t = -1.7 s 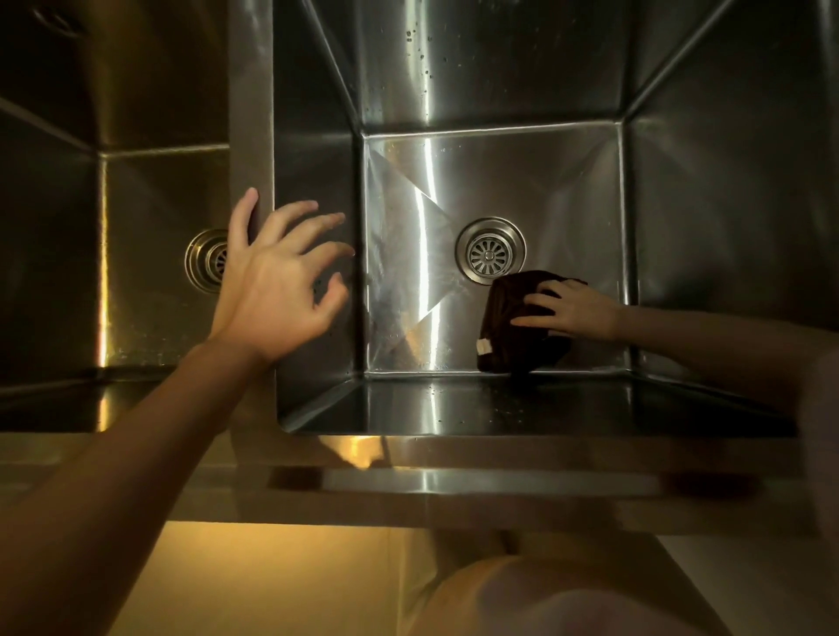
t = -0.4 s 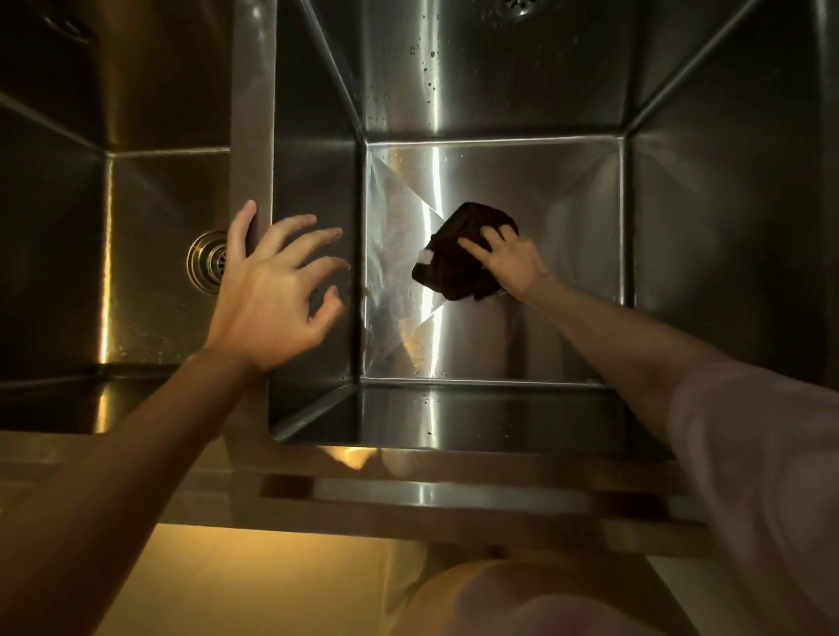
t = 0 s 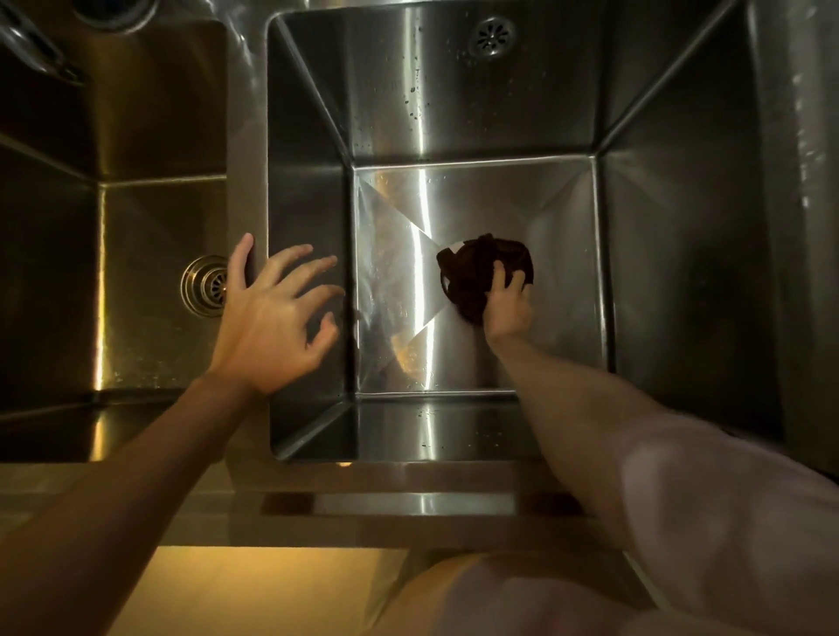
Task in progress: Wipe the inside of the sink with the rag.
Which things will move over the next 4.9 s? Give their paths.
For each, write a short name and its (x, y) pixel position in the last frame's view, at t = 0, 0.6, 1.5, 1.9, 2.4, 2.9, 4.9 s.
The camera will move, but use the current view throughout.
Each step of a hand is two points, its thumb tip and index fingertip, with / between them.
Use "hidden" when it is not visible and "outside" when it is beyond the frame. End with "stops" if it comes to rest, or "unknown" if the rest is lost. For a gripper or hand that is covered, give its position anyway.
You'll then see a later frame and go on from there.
dark brown rag: (485, 277) (472, 277) (482, 270) (484, 272) (512, 305) (542, 342) hidden
left hand: (333, 311)/(334, 293) (337, 313)/(345, 288) (344, 268)/(376, 256) (343, 266)/(371, 258) (342, 269)/(372, 258) (336, 262)/(369, 258) (341, 260)/(364, 260)
right hand: (490, 298)/(500, 264) (461, 289)/(500, 272) (460, 257)/(501, 260) (487, 282)/(509, 264) unknown

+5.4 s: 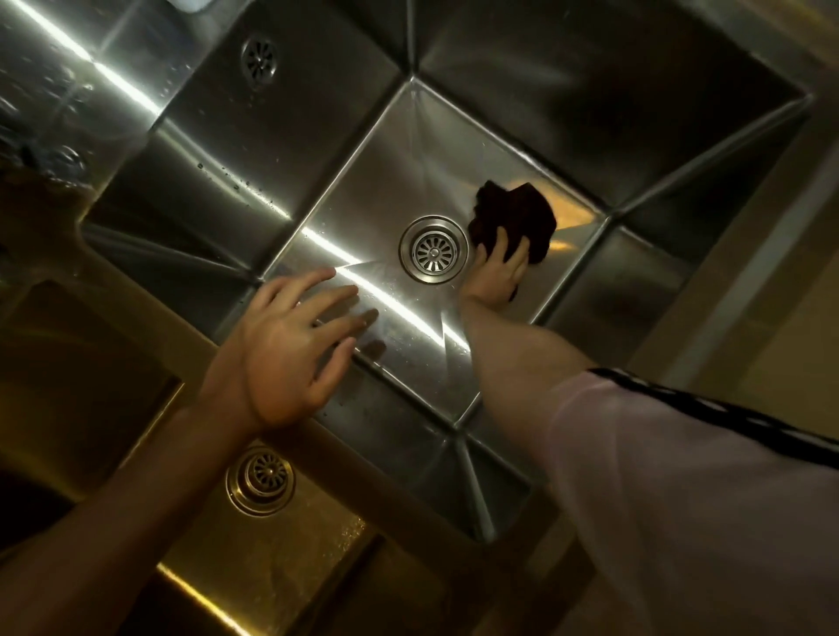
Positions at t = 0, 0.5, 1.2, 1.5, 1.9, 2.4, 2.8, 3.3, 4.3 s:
dark brown rag: (513, 223) (488, 169) (458, 161) (436, 160) (416, 122) (332, 220) (320, 247) (302, 253) (198, 241)
left hand: (351, 341)/(361, 315) (349, 339)/(358, 314) (349, 335)/(353, 311) (342, 334)/(350, 308) (345, 327)/(342, 279) (341, 329)/(330, 301) (306, 323)/(303, 317) (296, 332)/(299, 323) (284, 330)/(229, 287)
right hand: (483, 247)/(501, 232) (473, 188)/(491, 171) (445, 192)/(454, 167) (437, 190)/(436, 160) (417, 147)/(414, 117) (336, 250)/(325, 222) (330, 278)/(310, 235) (305, 277)/(302, 241) (204, 247)/(213, 214)

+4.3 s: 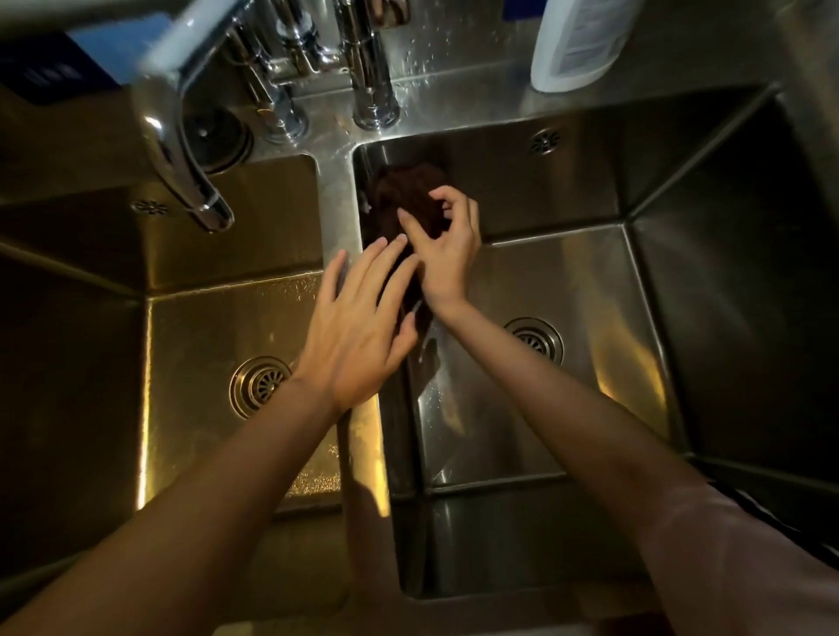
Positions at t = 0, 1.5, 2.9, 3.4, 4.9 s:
dark brown rag: (408, 210) (402, 184) (466, 244) (497, 153) (528, 234)
left hand: (414, 310)/(407, 254) (414, 311)/(406, 251) (419, 315)/(417, 282) (432, 331)/(431, 307) (431, 328)/(435, 315)
right hand: (408, 216)/(431, 202) (391, 203)/(419, 196) (460, 244)/(481, 240) (488, 161)/(518, 156) (519, 243)/(540, 232)

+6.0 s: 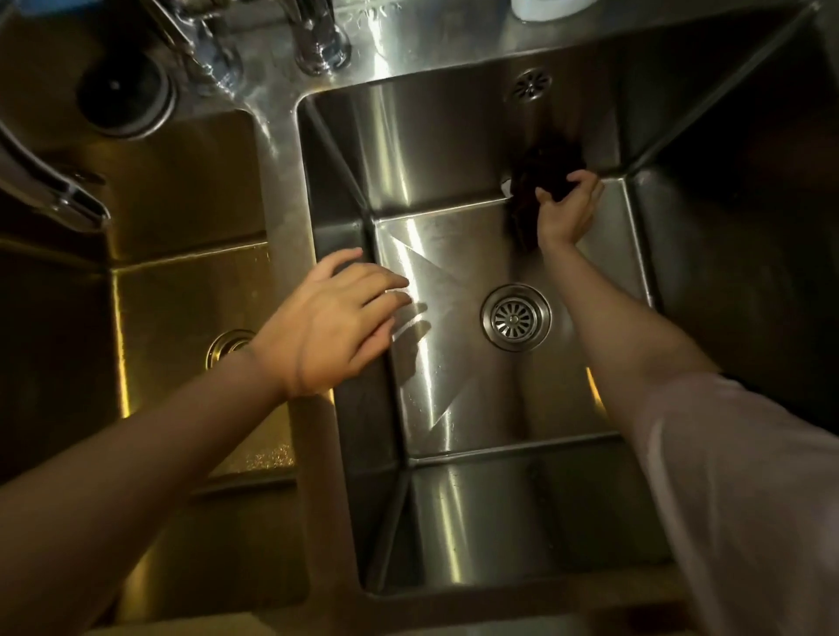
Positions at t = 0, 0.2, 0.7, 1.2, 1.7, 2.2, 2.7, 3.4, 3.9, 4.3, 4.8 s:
dark brown rag: (545, 187) (568, 165) (599, 140) (581, 171) (653, 73) (612, 170) (738, 31) (632, 157) (718, 46) (600, 179) (699, 38)
left hand: (393, 319)/(401, 301) (392, 317)/(403, 294) (405, 321)/(403, 299) (394, 321)/(400, 299) (393, 325)/(397, 303) (393, 322)/(398, 304) (398, 318)/(394, 307) (405, 314)/(394, 307) (407, 313)/(394, 310) (391, 319)/(397, 309) (409, 310)/(393, 309)
right hand: (541, 193)/(568, 183) (568, 168)/(594, 157) (596, 138)/(628, 124) (581, 172)/(607, 161) (639, 94)/(679, 74) (615, 168)/(639, 160) (727, 53)/(768, 31) (638, 156)/(662, 148) (698, 80)/(739, 61) (600, 174)/(622, 166) (683, 65)/(726, 44)

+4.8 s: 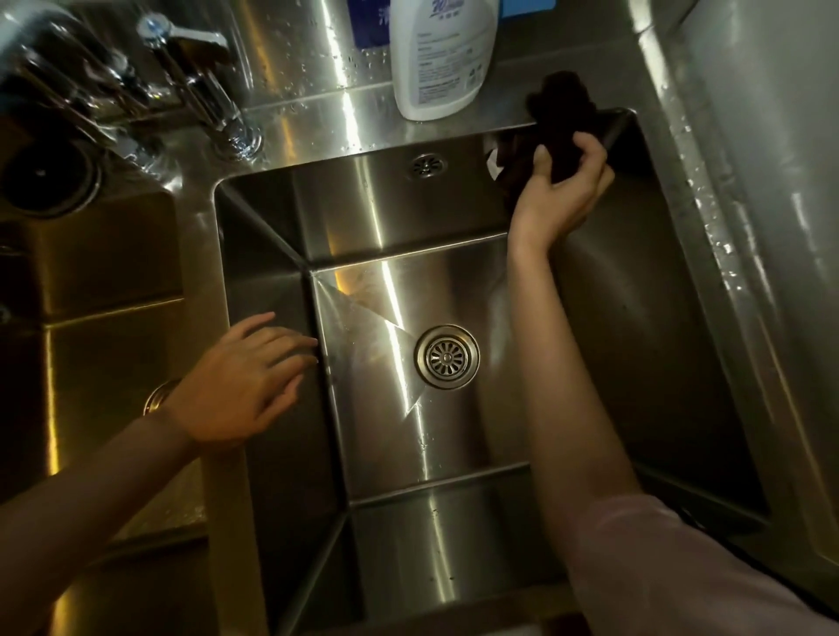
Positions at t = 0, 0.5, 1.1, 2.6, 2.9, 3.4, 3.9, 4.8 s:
dark brown rag: (551, 135) (465, 230) (404, 217) (285, 261) (272, 253) (310, 307) (271, 318) (261, 290)
left hand: (312, 369)/(309, 363) (302, 377)/(312, 361) (302, 375)/(311, 359) (301, 373)/(303, 367) (299, 386)/(295, 378) (301, 388)/(302, 383) (288, 425)/(292, 413) (264, 448)/(261, 437)
right hand: (542, 155)/(572, 140) (461, 239)/(481, 228) (394, 227)/(416, 216) (285, 258)/(286, 228) (278, 266)/(277, 233) (315, 312)/(315, 288) (279, 331)/(283, 296) (266, 307)/(272, 271)

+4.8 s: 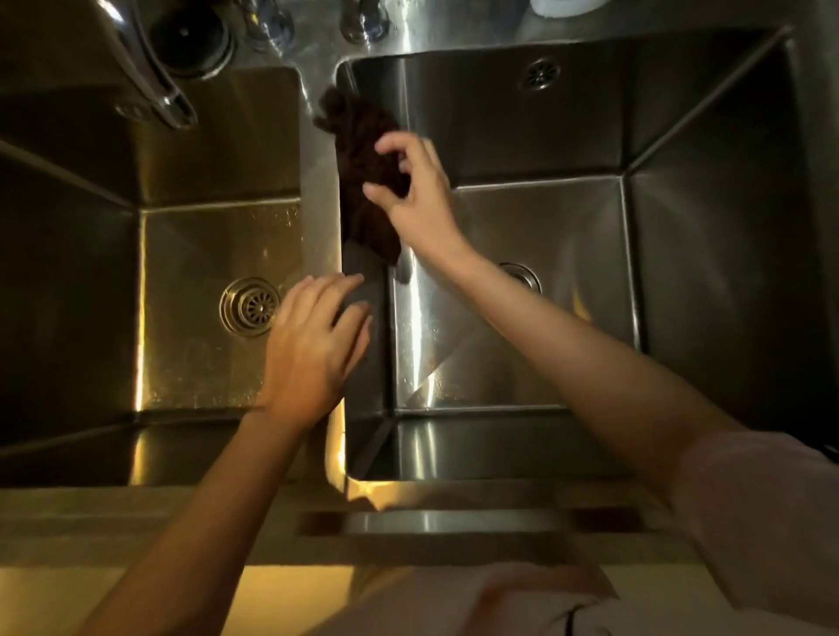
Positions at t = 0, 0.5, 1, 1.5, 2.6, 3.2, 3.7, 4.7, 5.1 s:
dark brown rag: (367, 173) (390, 232) (374, 236) (395, 261) (394, 294) (380, 299) (397, 320) (402, 335) (372, 338)
left hand: (361, 312)/(355, 305) (367, 374)/(354, 339) (361, 375)/(354, 342) (360, 376)/(353, 350) (358, 377)/(357, 354) (360, 372)/(349, 334) (357, 373)/(354, 353) (348, 432)/(343, 403) (350, 452)/(347, 422)
right hand: (369, 191)/(379, 156) (393, 235)/(397, 212) (374, 256)/(384, 223) (394, 273)/(395, 251) (396, 310)/(397, 285) (380, 329)/(384, 297) (392, 328)/(395, 305) (403, 351)/(398, 326) (370, 375)/(380, 338)

